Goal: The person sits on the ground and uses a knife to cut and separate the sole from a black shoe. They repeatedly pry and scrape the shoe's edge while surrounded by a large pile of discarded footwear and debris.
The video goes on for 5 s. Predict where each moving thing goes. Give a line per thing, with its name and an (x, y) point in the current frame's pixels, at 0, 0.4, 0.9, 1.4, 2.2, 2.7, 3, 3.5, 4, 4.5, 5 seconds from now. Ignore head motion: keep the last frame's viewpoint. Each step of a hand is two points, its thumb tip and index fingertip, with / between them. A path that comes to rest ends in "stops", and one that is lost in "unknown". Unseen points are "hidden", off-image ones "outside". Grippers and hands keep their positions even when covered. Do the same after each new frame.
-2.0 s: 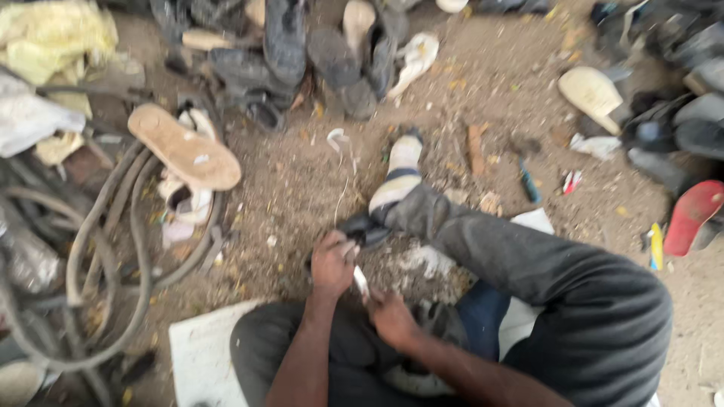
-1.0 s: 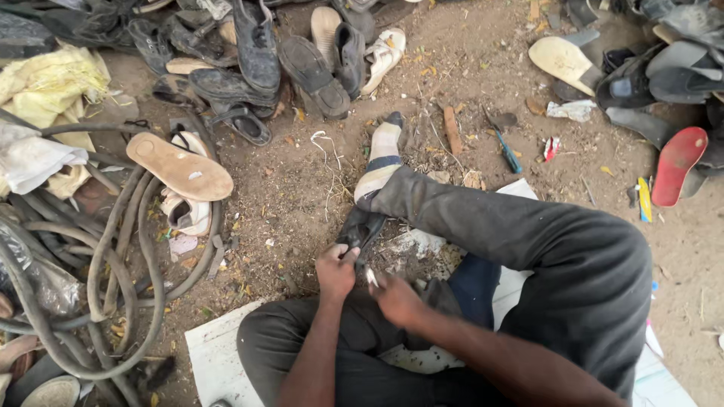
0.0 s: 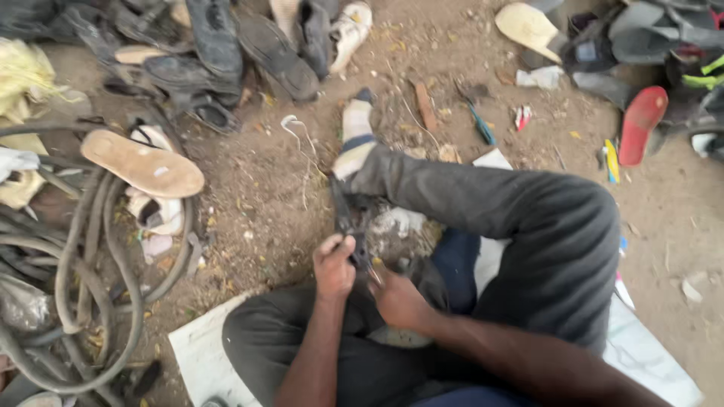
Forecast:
knife: (373, 274) (380, 287) (373, 282) (388, 288) (388, 282) (378, 222) (382, 233) (382, 254) (366, 249) (388, 242) (365, 228)
black leather shoe: (352, 224) (355, 219) (362, 232) (380, 230) (369, 224) (307, 237) (308, 239) (307, 238) (307, 236) (324, 232) (319, 236)
left hand: (347, 241)/(345, 241) (360, 245)/(362, 245) (379, 260)/(362, 266) (394, 234)/(385, 248) (369, 259)/(367, 261) (359, 203)/(353, 199) (358, 207)/(353, 208) (333, 204)/(331, 213) (323, 212)/(321, 200) (368, 208)/(337, 200) (352, 222)/(347, 222)
right hand: (372, 280)/(370, 268) (375, 290)/(375, 286) (369, 289)/(374, 299) (381, 290)/(384, 294) (391, 292)/(399, 299) (381, 233)/(382, 229) (386, 237)/(388, 244) (389, 267)/(392, 262) (361, 265)/(366, 257) (385, 247)/(386, 239) (372, 236)/(372, 233)

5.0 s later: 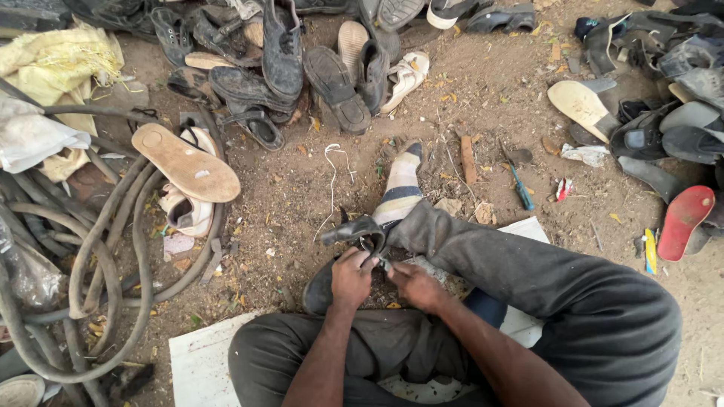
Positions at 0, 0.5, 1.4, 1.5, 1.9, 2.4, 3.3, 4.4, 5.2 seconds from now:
knife: (386, 266) (392, 283) (367, 290) (359, 323) (376, 304) (396, 295) (397, 327) (361, 262) (350, 295)
black leather shoe: (339, 266) (337, 269) (333, 268) (328, 259) (352, 259) (375, 249) (374, 253) (350, 248) (317, 290)
left hand: (375, 259)/(370, 257) (371, 258)/(366, 250) (345, 248)/(346, 249) (322, 246)/(324, 244) (358, 292)/(350, 284) (388, 256)/(380, 255) (368, 260)/(371, 261) (356, 258)/(335, 262) (332, 302)/(327, 321)
right hand: (392, 276)/(391, 273) (390, 288)/(387, 272) (370, 307)/(374, 315) (356, 325)/(358, 320) (376, 313)/(379, 313) (396, 302)/(401, 307) (395, 344)/(398, 349) (361, 274)/(361, 271) (373, 316)/(368, 306)

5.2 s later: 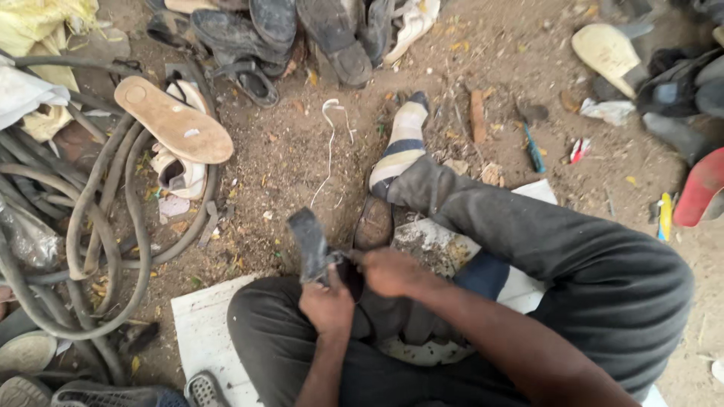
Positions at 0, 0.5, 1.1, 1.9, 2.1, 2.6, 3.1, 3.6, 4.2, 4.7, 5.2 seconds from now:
knife: (350, 257) (395, 264) (395, 264) (369, 272) (380, 279) (394, 222) (399, 230) (391, 254) (412, 217) (409, 233) (403, 225)
black leather shoe: (317, 251) (325, 208) (329, 213) (271, 211) (368, 86) hidden hidden hidden hidden hidden hidden
dark shoe sole: (374, 226) (374, 226) (374, 226) (374, 226) (377, 230) (382, 239) hidden hidden hidden hidden hidden
black sneaker with tan sole: (174, 120) (174, 120) (174, 120) (174, 120) (174, 120) (174, 120) (174, 120) (169, 123) (343, 192) (347, 195) (351, 203)
left hand: (332, 263)/(327, 282) (351, 221)/(333, 229) (358, 228)/(338, 225) (287, 213)/(280, 204) (429, 163)/(429, 156) (364, 223)/(367, 229) (93, 342)/(59, 353) (201, 139)/(181, 121) (371, 261)/(368, 255) (321, 176)/(337, 160) (356, 231)/(335, 221)
right hand: (373, 277)/(368, 268) (395, 263)/(396, 262) (403, 276)/(406, 279) (380, 291)/(383, 282) (377, 284)/(376, 279) (404, 244)/(402, 234) (408, 255)/(408, 248) (402, 273)/(404, 258) (419, 243)/(416, 234) (415, 257)/(416, 243) (409, 256)/(408, 239)

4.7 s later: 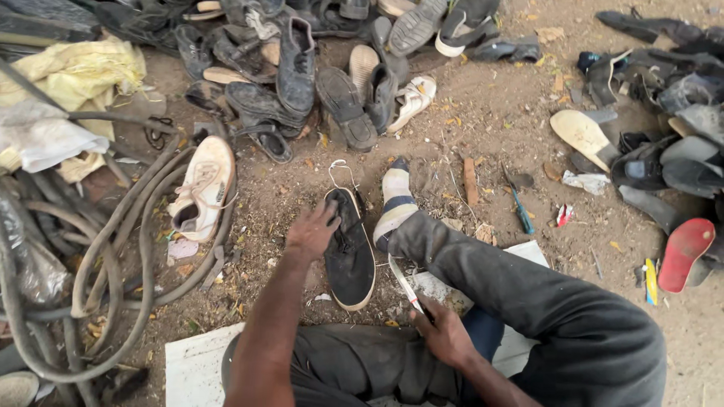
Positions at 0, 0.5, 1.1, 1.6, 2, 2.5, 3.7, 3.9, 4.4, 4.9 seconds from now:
knife: (407, 288) (401, 280) (376, 288) (367, 284) (388, 322) (367, 304) (437, 299) (422, 301) (406, 301) (372, 321)
black sneaker with tan sole: (348, 249) (351, 258) (359, 260) (362, 259) (360, 259) (368, 262) (396, 237) (395, 238) (399, 243) (399, 245)
left hand: (325, 230)/(341, 215) (355, 285)/(335, 274) (355, 288)/(357, 278) (359, 285)/(356, 286) (344, 272)/(342, 270) (352, 279)/(352, 277) (402, 284)/(405, 276) (394, 284)/(394, 278) (401, 285)/(400, 278) (398, 272)/(397, 267)
right hand: (413, 313)/(414, 299) (406, 311)/(406, 294) (381, 301)/(384, 287) (376, 311)/(381, 296) (389, 337)/(394, 323) (365, 320)/(365, 315) (442, 324)/(439, 330) (426, 310)/(427, 316) (398, 320)/(402, 320) (374, 299)/(370, 306)

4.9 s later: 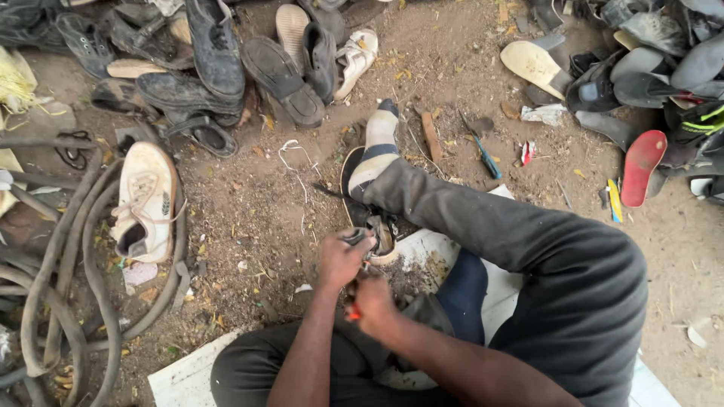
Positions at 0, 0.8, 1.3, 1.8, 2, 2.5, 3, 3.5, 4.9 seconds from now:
knife: (356, 296) (390, 309) (410, 303) (396, 252) (389, 246) (374, 279) (387, 280) (397, 259) (391, 324)
black sneaker with tan sole: (368, 215) (371, 214) (333, 230) (319, 251) (316, 254) (314, 258) (319, 258) (353, 262) (354, 247)
left hand: (372, 242)/(371, 238) (368, 256)/(369, 251) (378, 248)/(376, 245) (362, 230)/(363, 218) (362, 233)/(362, 224) (342, 225)/(341, 232) (360, 242)/(342, 223) (381, 238)/(371, 240) (382, 273)/(344, 270)
right hand: (355, 274)/(352, 282) (399, 325)/(397, 335) (425, 339)/(417, 336) (399, 261)/(403, 257) (388, 258)/(393, 256) (365, 279)/(365, 267) (397, 301)/(402, 300) (390, 268)/(391, 257) (394, 337)/(398, 331)

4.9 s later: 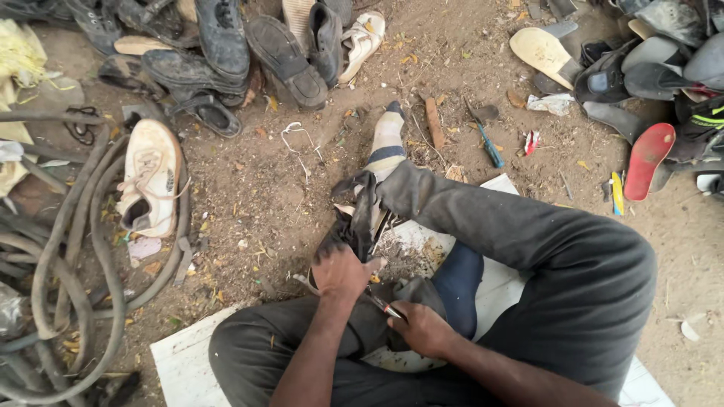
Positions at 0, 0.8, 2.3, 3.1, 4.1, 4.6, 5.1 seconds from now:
knife: (387, 308) (390, 242) (393, 281) (350, 298) (363, 226) (390, 291) (405, 261)
black sneaker with tan sole: (354, 232) (359, 212) (365, 225) (345, 228) (355, 239) (359, 233) (361, 235)
left hand: (381, 258)/(344, 253) (368, 216)/(364, 236) (350, 230)/(356, 228) (306, 232)/(308, 234) (340, 201)/(336, 211) (334, 205)/(328, 214) (355, 218)/(337, 219)
right hand: (390, 320)/(394, 315) (391, 253)/(394, 245) (387, 296)/(378, 302) (345, 308)/(347, 317) (371, 245)/(370, 220) (404, 308)/(400, 297) (418, 279)/(412, 253)

